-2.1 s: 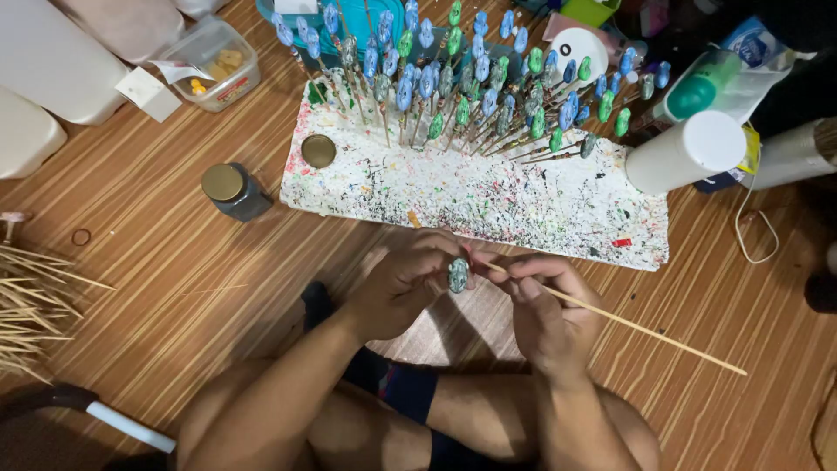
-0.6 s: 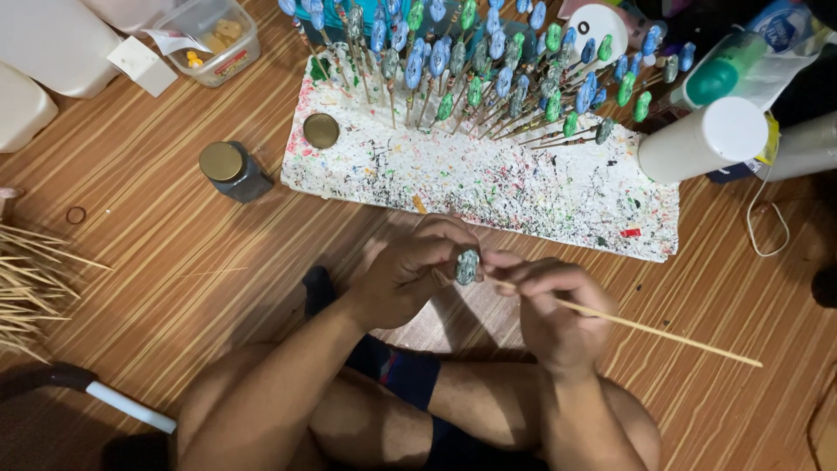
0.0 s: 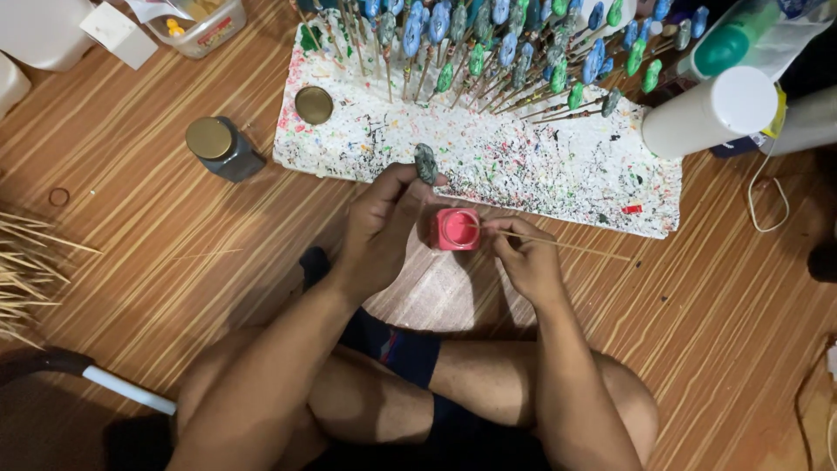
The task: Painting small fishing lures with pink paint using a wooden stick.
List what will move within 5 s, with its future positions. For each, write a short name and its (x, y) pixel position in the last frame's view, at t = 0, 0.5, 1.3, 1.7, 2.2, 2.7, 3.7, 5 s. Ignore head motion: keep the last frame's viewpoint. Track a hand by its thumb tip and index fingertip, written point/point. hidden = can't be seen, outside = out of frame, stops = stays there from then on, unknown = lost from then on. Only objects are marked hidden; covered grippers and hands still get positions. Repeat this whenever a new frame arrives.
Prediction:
long wooden stick: (549, 242) (541, 242) (640, 254) (640, 271) (640, 273) (635, 271) (498, 294) (387, 175)
grey-green lure on a stick: (425, 164) (438, 172) (482, 233) (471, 249) (469, 248) (470, 252) (491, 193) (370, 24)
left hand: (417, 181)/(438, 178) (427, 191)/(443, 202) (462, 234)/(477, 237) (460, 239)/(468, 256) (460, 237)/(467, 255) (461, 237)/(469, 258) (475, 217)/(475, 191) (363, 52)/(363, 51)
right hand: (489, 240)/(480, 230) (486, 238)/(479, 230) (591, 243)/(557, 235) (534, 268)/(524, 265) (525, 275)/(515, 269) (526, 267)/(517, 264) (463, 211)/(463, 203) (369, 142)/(391, 115)

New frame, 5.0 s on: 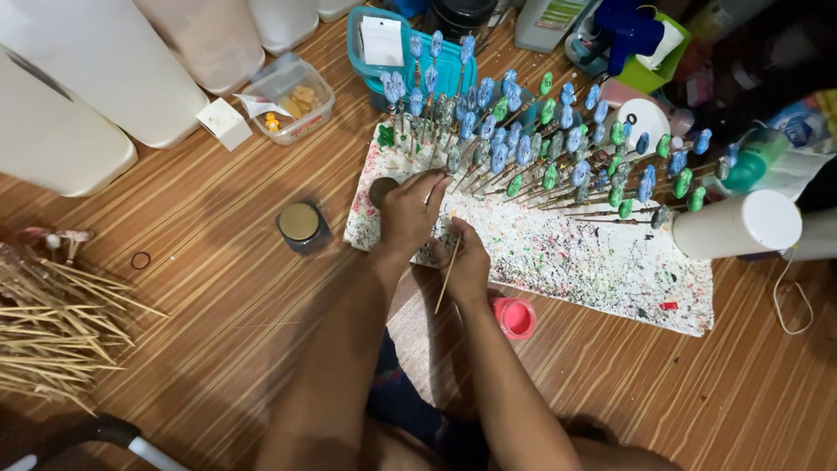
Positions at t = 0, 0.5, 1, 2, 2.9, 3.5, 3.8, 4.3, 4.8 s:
long wooden stick: (447, 275) (450, 273) (452, 275) (465, 281) (622, 362) (624, 358) (687, 417) outside outside
grey-green lure on a stick: (454, 158) (455, 156) (454, 157) (451, 176) stops
loose gold jar lid: (382, 191) (382, 191) (382, 191) (376, 195) (350, 287) stops
left hand: (447, 180)/(446, 179) (447, 179)/(446, 176) (445, 181)/(447, 176) (390, 215)/(390, 196) (432, 299)/(426, 280) (460, 309)/(457, 286) (504, 318)/(513, 301) outside outside
right hand: (434, 246)/(454, 222) (435, 246)/(454, 222) (436, 247)/(454, 223) (441, 241)/(445, 229) (567, 318)/(566, 307) (572, 323)/(569, 324) (639, 354)/(628, 341) outside outside

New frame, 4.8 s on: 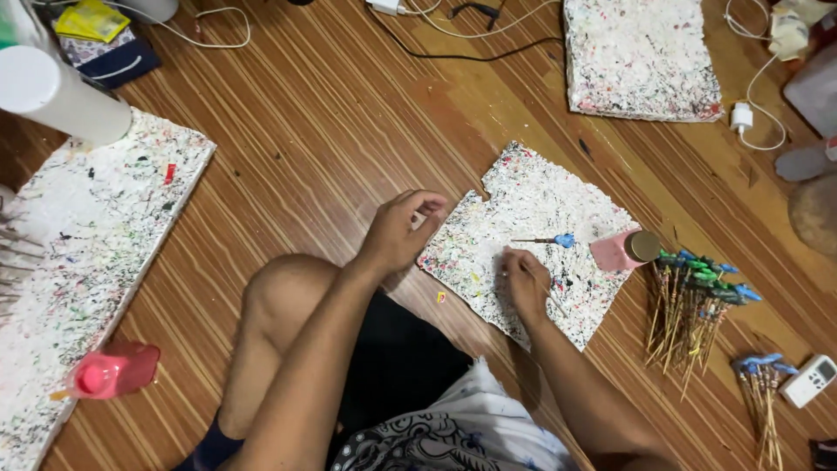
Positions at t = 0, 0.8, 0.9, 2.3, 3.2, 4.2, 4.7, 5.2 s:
long wooden stick: (472, 268) (506, 277) (478, 269) (134, 290) (154, 368) (132, 372) (138, 364) (145, 362)
blue lure on a stick: (564, 241) (526, 217) (488, 196) outside outside outside outside outside
open jar of pink paint: (115, 372) (115, 372) (115, 372) (115, 372) (109, 378) (68, 389) (65, 394) (71, 398)
left hand: (440, 219)/(444, 204) (385, 211)/(389, 194) (333, 220)/(336, 201) outside outside outside outside outside
right hand: (504, 249)/(501, 254) (498, 221)/(488, 222) (456, 210)/(449, 211) (99, 341)/(107, 356) (125, 395)/(89, 367) (100, 398)/(61, 370) (107, 393)/(78, 364) (117, 397)/(83, 367)

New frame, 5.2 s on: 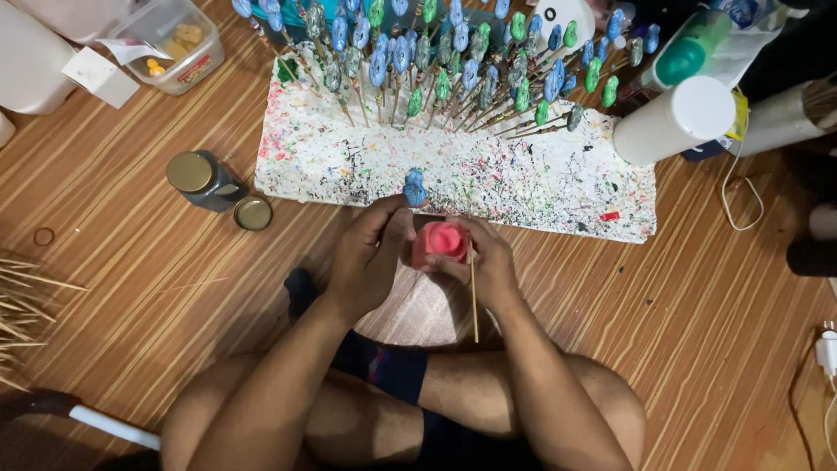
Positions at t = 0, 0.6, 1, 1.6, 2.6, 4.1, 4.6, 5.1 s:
long wooden stick: (473, 281) (470, 266) (467, 275) (460, 269) (532, 251) (597, 267) (600, 320) (597, 322)
blue lure on a stick: (415, 187) (416, 185) (415, 187) (417, 186) (417, 189) (437, 243) (443, 270) (441, 273)
left hand: (401, 212)/(420, 212) (404, 210)/(420, 220) (406, 210)/(421, 224) (417, 209)/(428, 230) (409, 212)/(422, 215) (435, 253)/(441, 267) (444, 279)/(453, 285) (440, 281)/(444, 286)
right hand: (428, 262)/(450, 223) (429, 256)/(452, 219) (426, 261)/(443, 220) (421, 254)/(442, 213) (470, 241)/(461, 236) (558, 241)/(521, 224) (503, 281)/(494, 268) (500, 287)/(491, 276)

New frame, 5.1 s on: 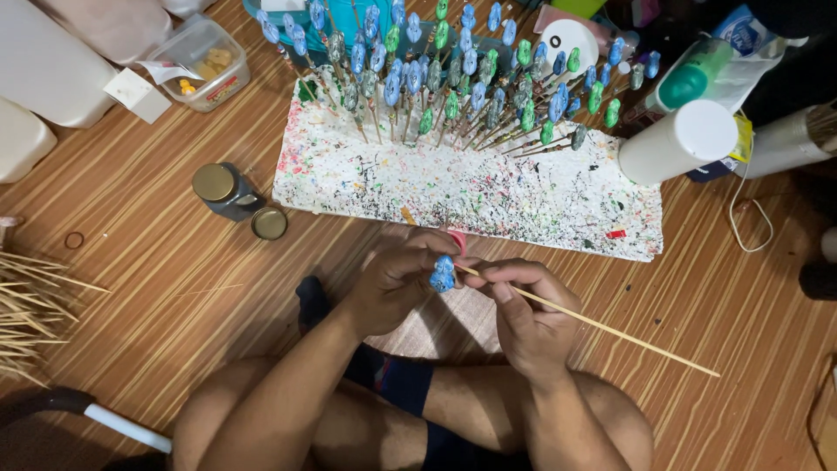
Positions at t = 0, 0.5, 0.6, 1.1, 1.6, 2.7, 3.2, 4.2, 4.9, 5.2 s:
long wooden stick: (588, 321) (589, 323) (590, 325) (552, 263) (520, 249) (600, 272) (593, 284) (587, 285) (457, 304) (416, 272)
blue lure on a stick: (442, 273) (440, 273) (441, 274) (408, 207) (403, 202) (446, 253) (447, 271) (441, 275) (416, 206) (359, 150)
left hand: (441, 280)/(445, 286) (440, 278)/(450, 286) (440, 279)/(449, 286) (406, 227)/(422, 229) (406, 225)/(421, 229) (430, 252)/(447, 251) (432, 261)/(451, 274) (439, 265)/(451, 277) (416, 230)/(414, 200) (362, 187)/(358, 169)
right hand: (497, 287)/(489, 277) (493, 289)/(487, 283) (491, 291)/(486, 287) (488, 246)/(482, 243) (461, 251)/(455, 246) (551, 258)/(527, 249) (507, 289)/(499, 287) (500, 286)/(491, 283) (403, 230)/(407, 238) (369, 192)/(368, 194)

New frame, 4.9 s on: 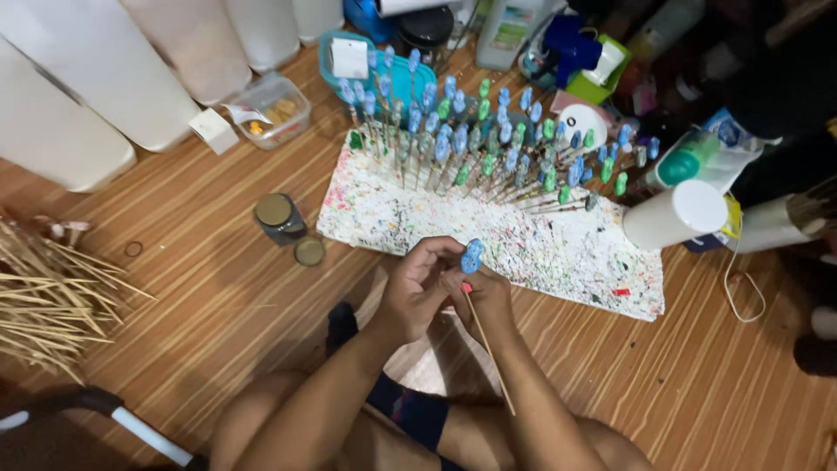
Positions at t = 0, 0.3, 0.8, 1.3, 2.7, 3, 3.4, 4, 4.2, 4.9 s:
long wooden stick: (489, 349) (454, 316) (406, 268) (409, 279) (456, 314) (563, 379) outside outside outside outside
blue lure on a stick: (471, 255) (429, 207) (377, 122) (386, 134) (403, 136) hidden hidden hidden hidden hidden
left hand: (464, 276)/(463, 251) (421, 237)/(419, 222) (378, 150)/(378, 144) (387, 159)/(387, 154) (386, 190)/(375, 207) (460, 254)/(458, 257) outside outside outside outside
right hand: (445, 278)/(447, 285) (420, 242)/(418, 244) (386, 240)/(409, 213) (394, 246)/(412, 225) (429, 261)/(421, 252) (535, 308)/(531, 292) outside outside outside outside

